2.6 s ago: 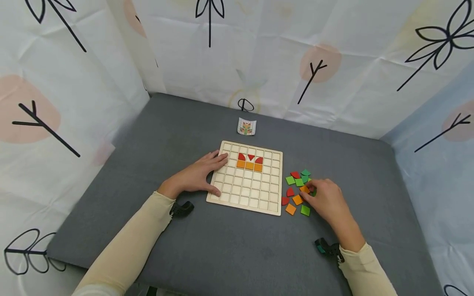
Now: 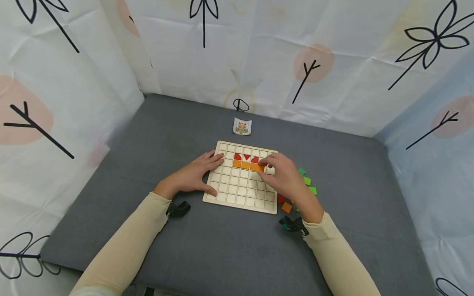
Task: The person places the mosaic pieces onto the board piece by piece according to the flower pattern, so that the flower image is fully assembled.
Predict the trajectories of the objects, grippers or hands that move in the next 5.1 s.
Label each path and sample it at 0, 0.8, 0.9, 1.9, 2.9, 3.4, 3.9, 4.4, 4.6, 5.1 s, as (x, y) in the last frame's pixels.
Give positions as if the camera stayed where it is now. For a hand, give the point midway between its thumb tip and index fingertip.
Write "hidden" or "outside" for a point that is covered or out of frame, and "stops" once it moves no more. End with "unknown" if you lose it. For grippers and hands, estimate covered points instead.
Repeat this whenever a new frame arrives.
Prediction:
orange square tile: (261, 169) (249, 170) (248, 171) (244, 174) stops
right hand: (258, 172) (246, 172) (245, 173) (243, 176) (283, 163) (304, 164) (306, 168) (300, 172) stops

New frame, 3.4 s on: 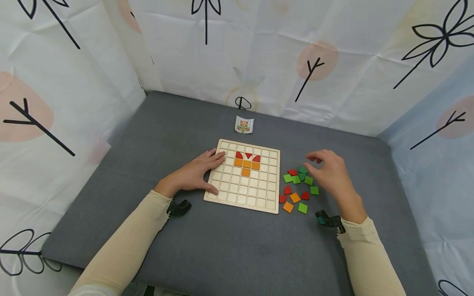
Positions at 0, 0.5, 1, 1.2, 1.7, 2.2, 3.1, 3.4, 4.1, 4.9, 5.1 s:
teal quarter-circle tile: (303, 170) (303, 170) (303, 170) (304, 170) (304, 169) (304, 168) (287, 167) (280, 167) (265, 169) (255, 174) (254, 174)
right hand: (307, 163) (308, 168) (302, 171) (302, 171) (300, 171) (301, 169) (285, 168) (277, 170) (262, 172) (252, 176) (253, 176)

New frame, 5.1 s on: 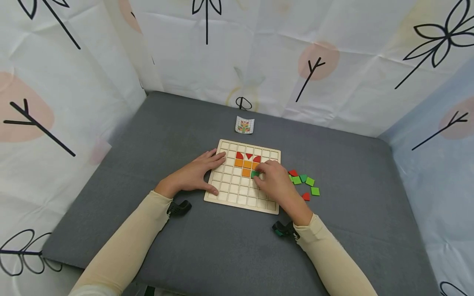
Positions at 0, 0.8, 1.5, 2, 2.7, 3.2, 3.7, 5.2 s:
teal quarter-circle tile: (304, 178) (304, 178) (304, 178) (304, 178) (304, 178) (304, 178) (308, 172) (309, 170)
right hand: (254, 176) (256, 175) (289, 168) (308, 173) (304, 181) (303, 179) (309, 172) (308, 172)

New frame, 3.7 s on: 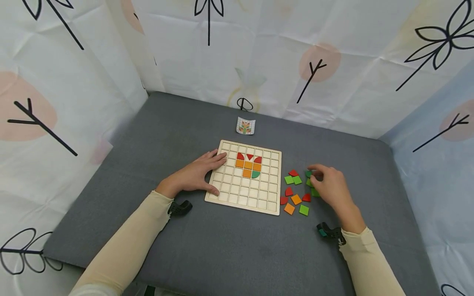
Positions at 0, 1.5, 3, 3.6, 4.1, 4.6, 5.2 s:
teal quarter-circle tile: (309, 173) (310, 172) (277, 166) (262, 167) (254, 167) (244, 168) (240, 170)
right hand: (310, 173) (309, 173) (275, 169) (260, 169) (250, 170) (242, 169) (237, 172)

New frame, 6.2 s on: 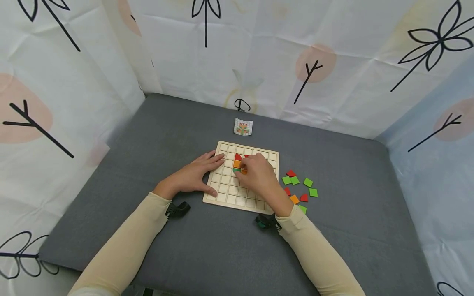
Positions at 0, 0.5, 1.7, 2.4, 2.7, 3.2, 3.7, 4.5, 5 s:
light green square tile: (287, 180) (287, 180) (287, 180) (286, 180) (286, 179) (286, 178) (282, 176) (272, 176) (264, 176)
right hand: (238, 172) (264, 167) (289, 180) (287, 182) (287, 181) (286, 180) (282, 179) (272, 179) (265, 178)

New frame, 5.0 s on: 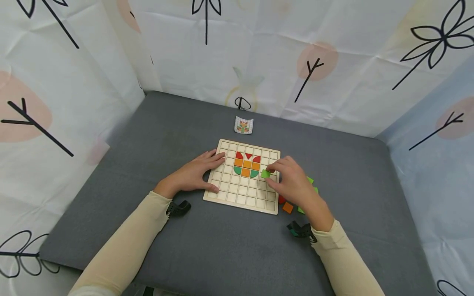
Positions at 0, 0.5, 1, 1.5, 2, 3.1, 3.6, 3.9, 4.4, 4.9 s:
light green square tile: (265, 174) (258, 175) (250, 177) (246, 179) stops
right hand: (266, 177) (258, 179) (250, 181) (245, 182) (245, 184) (275, 173) (292, 168) stops

